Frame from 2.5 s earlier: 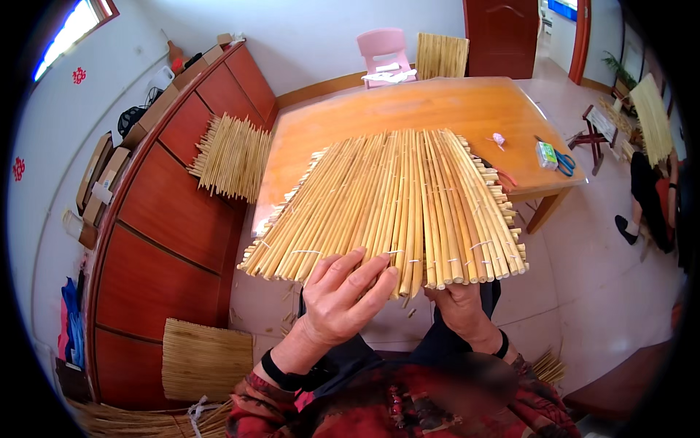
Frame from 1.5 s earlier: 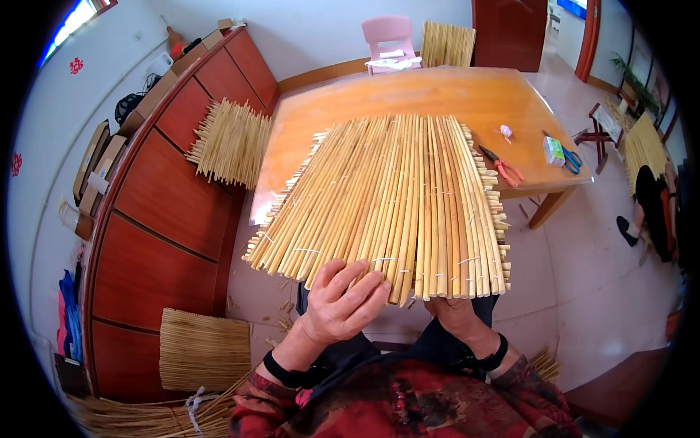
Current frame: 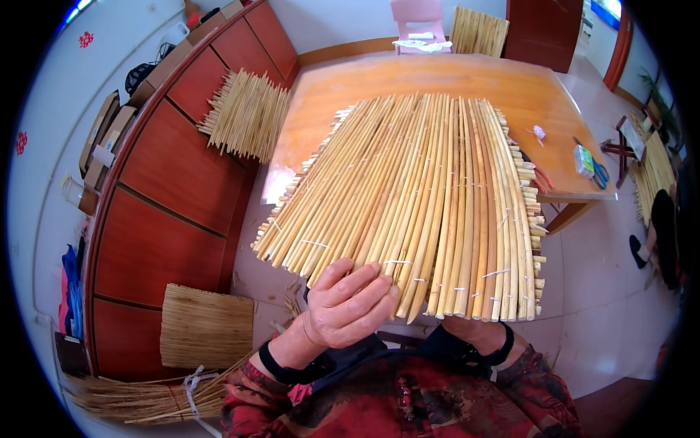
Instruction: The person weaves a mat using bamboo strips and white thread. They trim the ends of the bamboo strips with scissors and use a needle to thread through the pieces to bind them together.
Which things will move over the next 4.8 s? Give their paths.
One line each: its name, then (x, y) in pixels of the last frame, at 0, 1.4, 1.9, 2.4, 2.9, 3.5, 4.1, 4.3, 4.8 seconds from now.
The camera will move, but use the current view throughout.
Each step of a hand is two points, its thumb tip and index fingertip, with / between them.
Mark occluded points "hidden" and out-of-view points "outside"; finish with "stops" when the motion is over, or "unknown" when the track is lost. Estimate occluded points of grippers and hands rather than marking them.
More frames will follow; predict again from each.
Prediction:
bamboo strip mat: (407, 195) (393, 209) (387, 213) (391, 213) (390, 212) (379, 210) (372, 211) (371, 209) (397, 187)
left hand: (383, 300)/(391, 295) (334, 323)/(339, 321) (361, 302)/(368, 296) (361, 303)/(364, 295) (360, 304)/(364, 294) (364, 306)/(371, 291) (363, 307)/(370, 301) (369, 305)/(376, 299) (361, 305)/(368, 295)
right hand: (432, 303)/(423, 283) (431, 314)/(425, 300) (422, 304)/(417, 292) (419, 304)/(414, 293) (415, 304)/(411, 294) (433, 309)/(427, 298) (413, 300)/(414, 295) (418, 296)/(417, 290) (527, 198)/(528, 195)

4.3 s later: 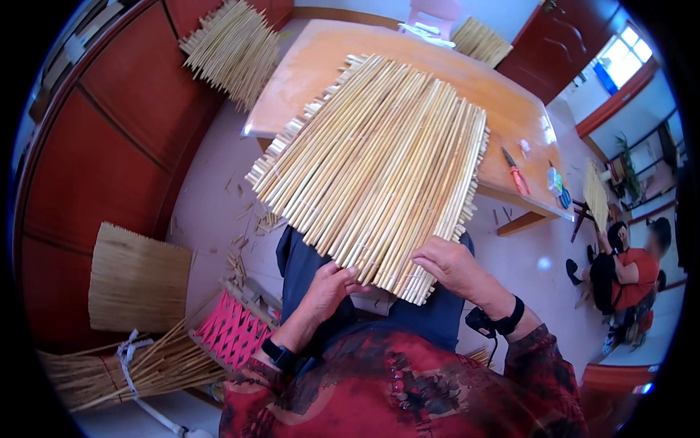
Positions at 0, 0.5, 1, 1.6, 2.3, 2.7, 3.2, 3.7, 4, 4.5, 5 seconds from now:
bamboo strip mat: (378, 170) (400, 155) (394, 167) (380, 172) (372, 168) (370, 169) (371, 171) (373, 172) (377, 171) (378, 170) (385, 172)
red-handled pliers: (515, 171) (515, 171) (512, 172) (416, 276) (405, 273) (400, 269) (404, 263) (406, 260) (404, 261) (407, 213) (459, 174)
needle with white thread: hidden hidden hidden hidden hidden hidden hidden (367, 254) (365, 254) (342, 234) (397, 189)
left hand: (355, 269)/(361, 263) (342, 269)/(346, 259) (345, 283)/(351, 287) (406, 292)/(418, 288) (404, 279)/(413, 292) (399, 270)/(411, 286) (345, 270)/(358, 271) (364, 259)/(373, 261) (363, 254)/(373, 257) (358, 270)/(358, 267) (366, 254)/(369, 258)
right hand: (417, 264)/(415, 258) (507, 198)/(508, 196) (521, 173)/(521, 173) (433, 279)/(426, 266) (420, 276)/(415, 261) (407, 295)/(415, 262) (420, 272)/(419, 255) (416, 268)/(420, 254) (417, 268)/(418, 255) (423, 226)/(427, 215) (462, 199)/(464, 193)

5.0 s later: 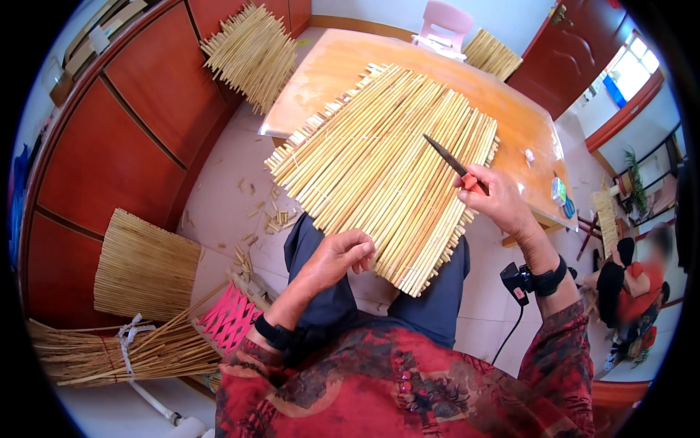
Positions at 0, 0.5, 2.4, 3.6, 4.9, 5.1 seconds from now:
bamboo strip mat: (392, 170) (402, 159) (393, 166) (388, 166) (381, 172) (374, 172)
red-handled pliers: (462, 173) (487, 169) (515, 179) stops
needle with white thread: (402, 186) (439, 172) hidden (396, 221) (451, 212) (400, 233)
left hand: (370, 249)/(373, 253) (383, 263)/(377, 250) (401, 239)/(414, 226) (383, 263)/(377, 229) (368, 255)/(372, 250) (367, 263)/(375, 256)
right hand: (465, 198)/(467, 192) (483, 189)/(479, 187) (372, 255)/(364, 250) (424, 223)/(407, 239) (526, 137)/(518, 131) (422, 224)/(413, 213)

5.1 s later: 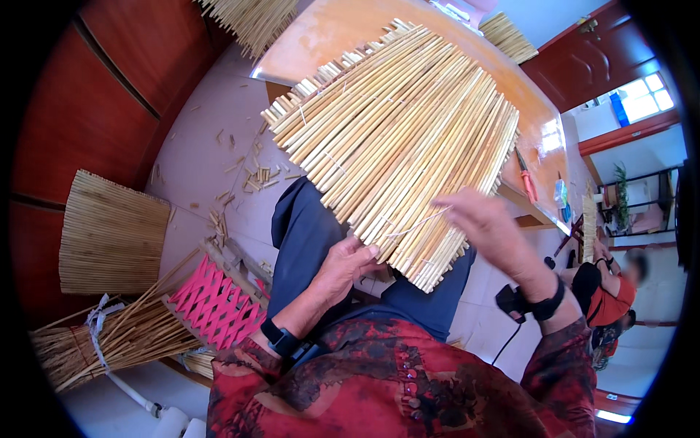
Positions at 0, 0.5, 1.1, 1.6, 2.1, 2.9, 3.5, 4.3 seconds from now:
needle with white thread: (424, 221) (442, 202) (443, 202) (445, 199) (445, 196) hidden hidden (414, 225)
left hand: (373, 246)/(379, 237) (378, 252)/(387, 247) (385, 248)/(395, 250) (385, 247)/(395, 252) (386, 248)/(394, 249) (388, 248)/(394, 252) (381, 242)/(393, 249) (396, 246)/(401, 240)
right hand: (451, 216)/(442, 201) (417, 244)/(403, 236) (424, 242)/(403, 234) (422, 240)/(404, 233) (420, 238)/(402, 232) (416, 237)/(411, 232) (416, 238)/(413, 234) (430, 185)/(430, 165)

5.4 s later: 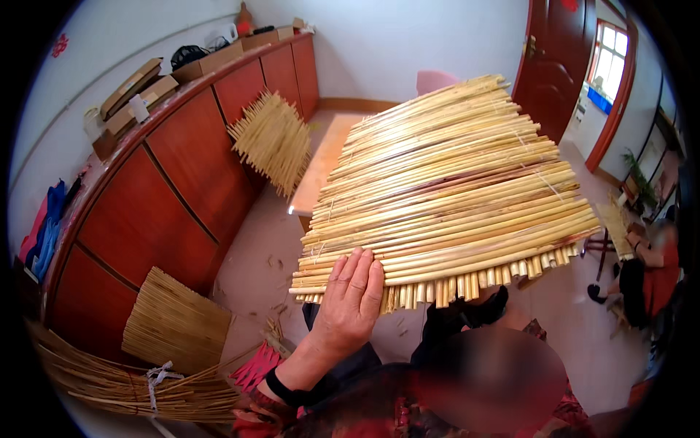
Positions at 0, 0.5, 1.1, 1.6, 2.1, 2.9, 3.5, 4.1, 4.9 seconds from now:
bamboo strip mat: (437, 192) (429, 227) (427, 231) (444, 231) (447, 228) (447, 227) (437, 227) stops
left hand: (375, 288)/(377, 262) (390, 297)/(389, 285) (394, 295)/(393, 284) (391, 290)/(403, 275) (413, 302)/(408, 273) (409, 309)/(402, 282) (414, 311)/(409, 283) (411, 311)/(408, 287) (410, 305)/(405, 282)
right hand: (458, 221)/(436, 216) (436, 285)/(422, 287) (404, 327)/(397, 332) (393, 317)/(386, 320) (396, 307)/(393, 319) (398, 316)/(395, 324) (400, 315)/(397, 301) (406, 317)/(403, 304) (395, 320)/(392, 311)

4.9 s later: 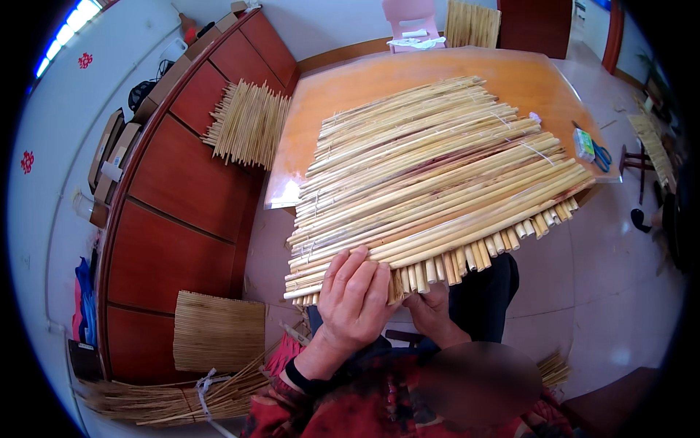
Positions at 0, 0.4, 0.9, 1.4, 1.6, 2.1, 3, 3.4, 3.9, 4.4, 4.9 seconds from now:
bamboo strip mat: (424, 184) (424, 183) (425, 182) (426, 178) (423, 179) (423, 183) (424, 181) (426, 178) (423, 174) (423, 172) (413, 174)
left hand: (400, 287)/(385, 263) (402, 288)/(388, 263) (408, 291)/(390, 265) (413, 283)/(397, 263) (409, 284)/(396, 265) (410, 291)/(396, 269) (413, 290)/(400, 268) (418, 290)/(400, 265) (412, 282)/(402, 261) (410, 282)/(401, 260) (394, 286)/(387, 265)
right hand: (399, 297)/(394, 287) (403, 299)/(392, 298) (412, 299)/(398, 284) (416, 290)/(409, 280) (418, 296)/(411, 282) (413, 296)/(412, 274) (419, 305)/(412, 286) (417, 296)/(413, 273) (412, 300)/(404, 289) (409, 293)/(406, 290) (412, 285)/(404, 273)

